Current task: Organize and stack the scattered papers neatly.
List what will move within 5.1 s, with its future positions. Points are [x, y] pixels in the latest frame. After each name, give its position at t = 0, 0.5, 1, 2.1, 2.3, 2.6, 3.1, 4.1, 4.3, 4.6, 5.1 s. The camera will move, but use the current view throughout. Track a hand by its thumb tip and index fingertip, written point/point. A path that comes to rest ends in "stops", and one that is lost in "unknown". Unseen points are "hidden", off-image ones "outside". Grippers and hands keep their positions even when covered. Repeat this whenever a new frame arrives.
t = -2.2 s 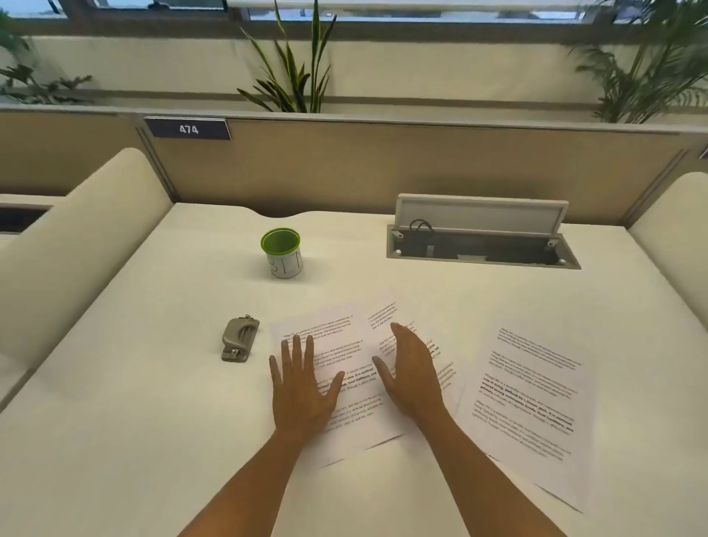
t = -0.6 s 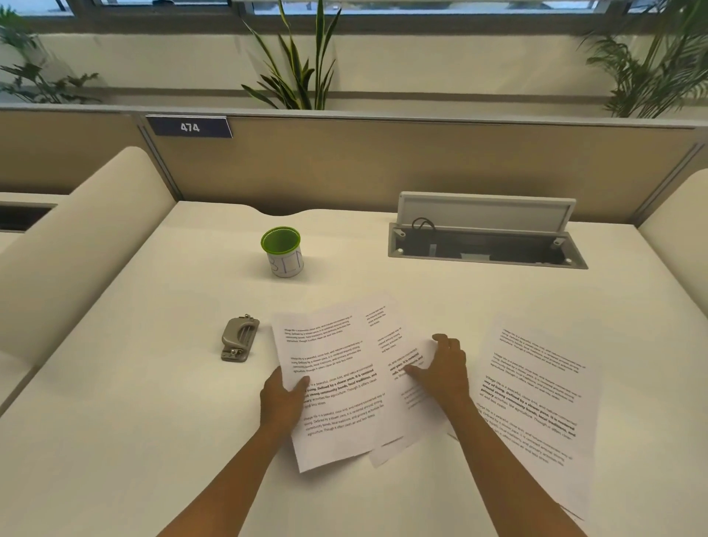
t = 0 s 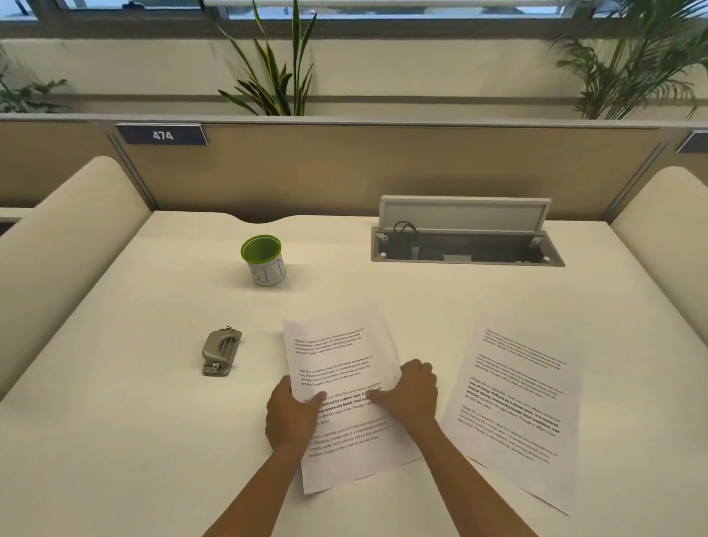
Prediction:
printed paper sheets: [348, 396] [375, 394] [478, 395] [451, 420] [438, 416] [420, 376] [403, 320] [396, 328] [388, 311] [380, 327] [391, 360]
left hand: [326, 393]/[307, 388] [360, 381]/[313, 377] [451, 378]/[446, 365] [431, 388]/[421, 390] [421, 396]/[412, 388] [396, 353]/[387, 347] [371, 306]/[369, 296] [374, 324]/[362, 315] [364, 318]/[352, 308] [339, 318]/[338, 308] [334, 337]/[335, 333]
right hand: [366, 393]/[403, 371] [413, 379]/[426, 364] [523, 395]/[531, 393] [479, 416]/[496, 407] [462, 408]/[469, 398] [439, 378]/[445, 365] [433, 324]/[438, 310] [435, 356]/[457, 335] [427, 358]/[449, 340] [421, 357]/[426, 345] [442, 358]/[442, 353]

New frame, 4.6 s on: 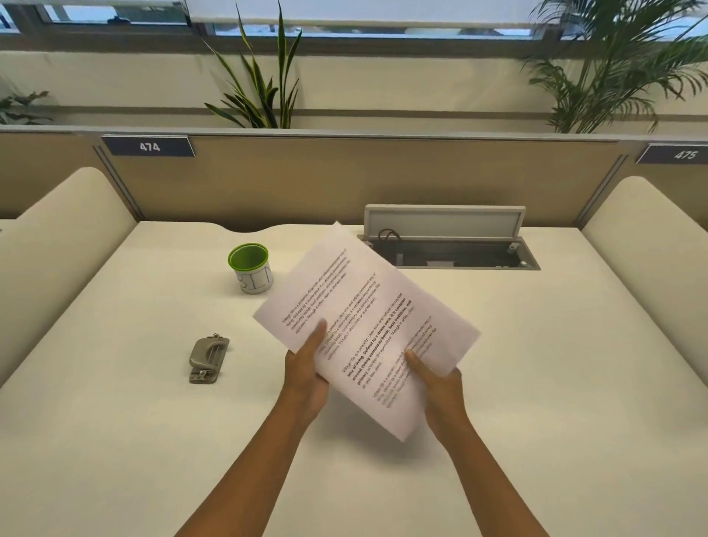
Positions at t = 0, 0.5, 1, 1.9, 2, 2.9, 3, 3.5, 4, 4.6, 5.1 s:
printed paper sheets: [365, 329] [376, 360] [377, 351] [370, 334] [377, 337] [374, 328] [371, 342] [366, 341] [347, 319] [373, 359] [370, 337]
left hand: [325, 320]/[325, 312] [320, 339]/[322, 336] [333, 354]/[324, 347] [348, 359]/[341, 350] [332, 347]/[340, 346] [349, 344]/[345, 335] [349, 356]/[343, 346] [348, 367]/[338, 352] [352, 351]/[341, 342] [262, 324]/[297, 338] [318, 345]/[316, 333]
right hand: [405, 357]/[410, 345] [424, 357]/[425, 352] [419, 363]/[425, 351] [400, 355]/[407, 341] [405, 352]/[410, 334] [416, 336]/[407, 329] [413, 346]/[403, 339] [401, 362]/[393, 354] [390, 368]/[403, 355] [438, 361]/[433, 352] [435, 348]/[428, 343]

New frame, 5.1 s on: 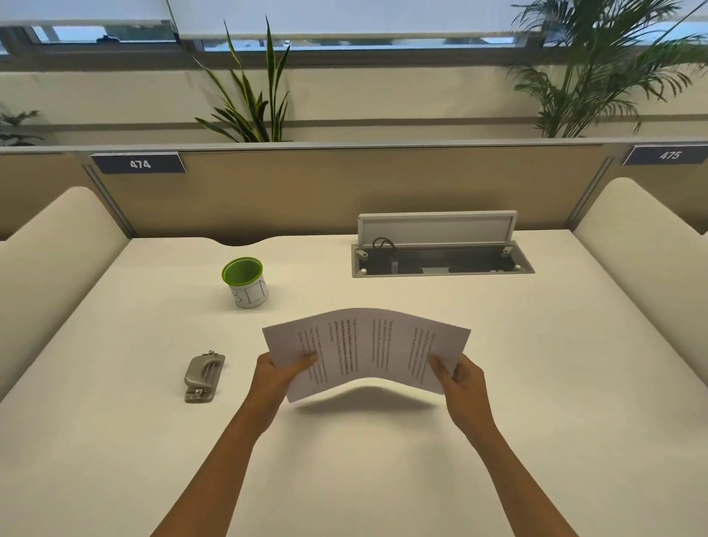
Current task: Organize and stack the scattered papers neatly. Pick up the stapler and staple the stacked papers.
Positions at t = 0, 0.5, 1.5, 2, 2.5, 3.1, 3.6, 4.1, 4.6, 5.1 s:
printed paper sheets: [367, 349] [373, 360] [368, 353] [362, 365] [308, 391] [267, 391] stops
grey metal hole punch: [204, 376] [204, 376] [204, 376] [204, 376] [204, 376] [203, 377] [205, 381] [208, 385] [212, 385] [215, 389]
left hand: [315, 359]/[312, 347] [326, 374]/[321, 359] [344, 378]/[335, 375] [273, 391]/[273, 390] [190, 370]/[181, 366] [194, 367]/[195, 378] [200, 374]/[198, 383] [202, 377]/[203, 391] [200, 361]/[205, 377] [220, 336]/[204, 338]
right hand: [433, 357]/[426, 353] [432, 369]/[425, 362] [403, 372]/[403, 358] [394, 380]/[394, 367] [344, 385]/[341, 372] [302, 376]/[298, 367] stops

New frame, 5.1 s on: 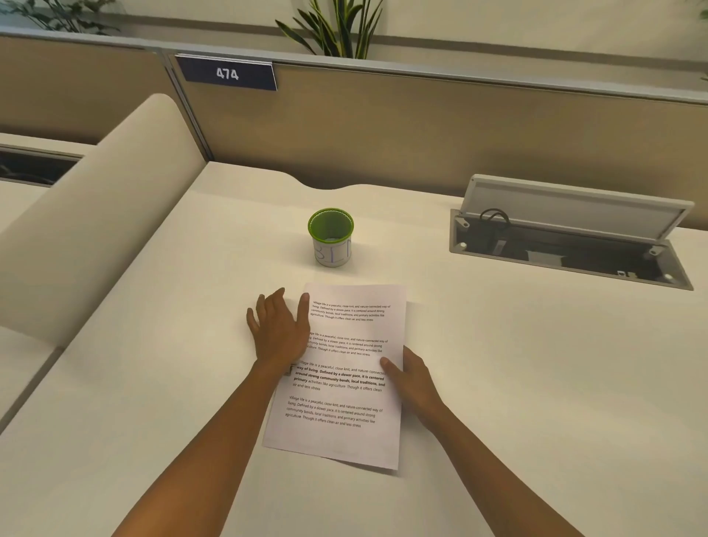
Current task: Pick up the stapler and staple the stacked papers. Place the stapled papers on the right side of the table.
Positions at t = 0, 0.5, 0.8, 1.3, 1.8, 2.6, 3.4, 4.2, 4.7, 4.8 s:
printed paper sheets: [344, 372] [348, 364] [346, 361] [344, 364] [343, 363] [343, 362] [397, 374] [504, 337] [502, 348] [507, 348]
left hand: [301, 298]/[282, 294] [301, 300]/[285, 294] [296, 296]/[285, 294] [294, 295]/[288, 295] [322, 313]/[284, 294] [320, 313]/[280, 293] [309, 286]/[298, 284] [457, 325]/[455, 317] [456, 350]/[452, 335] [459, 356]/[458, 338]
right hand: [384, 358]/[381, 346] [387, 355]/[385, 342] [386, 352]/[384, 338] [385, 356]/[383, 340] [385, 356]/[383, 340] [385, 355]/[384, 338] [436, 367]/[430, 353] [539, 344]/[529, 335] [526, 368]/[517, 353] [527, 369]/[518, 354]

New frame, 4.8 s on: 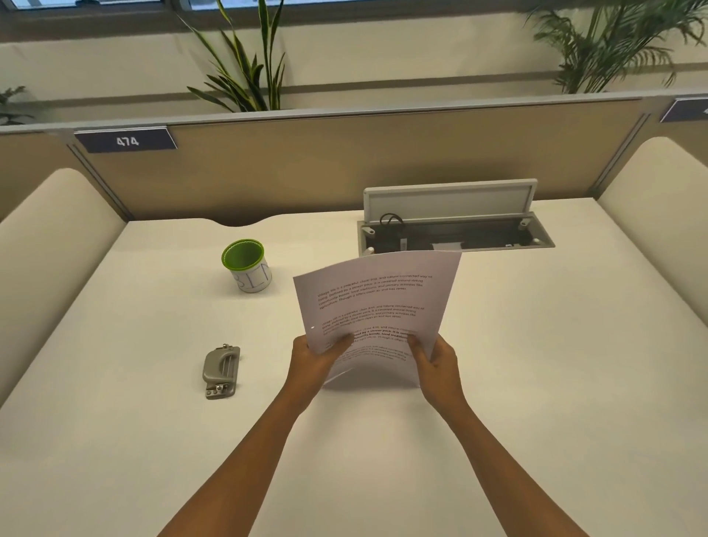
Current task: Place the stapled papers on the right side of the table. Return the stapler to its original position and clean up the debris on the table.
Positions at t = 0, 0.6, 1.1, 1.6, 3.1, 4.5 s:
printed paper sheets: [377, 317] [434, 349] [500, 335] [520, 321] [541, 308] [541, 308]
left hand: [352, 336]/[348, 321] [418, 365]/[396, 335] [488, 383]/[465, 335] [506, 364]/[473, 317] [393, 355]/[384, 322] [225, 365]/[216, 356]
right hand: [413, 334]/[406, 325] [473, 343]/[477, 332] [542, 334]/[554, 321] [509, 329]/[539, 311] [441, 325]/[453, 302] [348, 365]/[353, 340]

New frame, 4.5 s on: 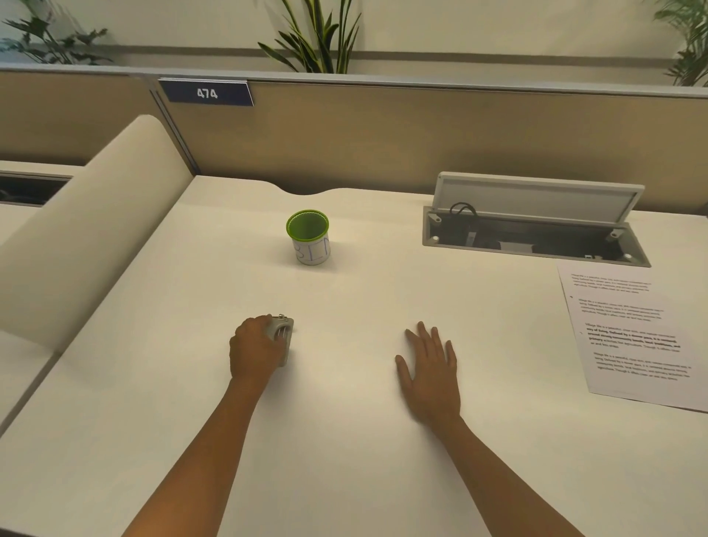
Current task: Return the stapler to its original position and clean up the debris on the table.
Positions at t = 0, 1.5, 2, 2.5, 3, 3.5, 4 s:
grey metal hole punch: [277, 338] [254, 342] [246, 336] [247, 330] [240, 330] stops
left hand: [281, 334]/[273, 324] [230, 331]/[252, 325] [221, 323]/[230, 317] [224, 319]/[233, 313] [270, 362]/[261, 354] [274, 365]/[273, 358] [271, 363]/[274, 363]

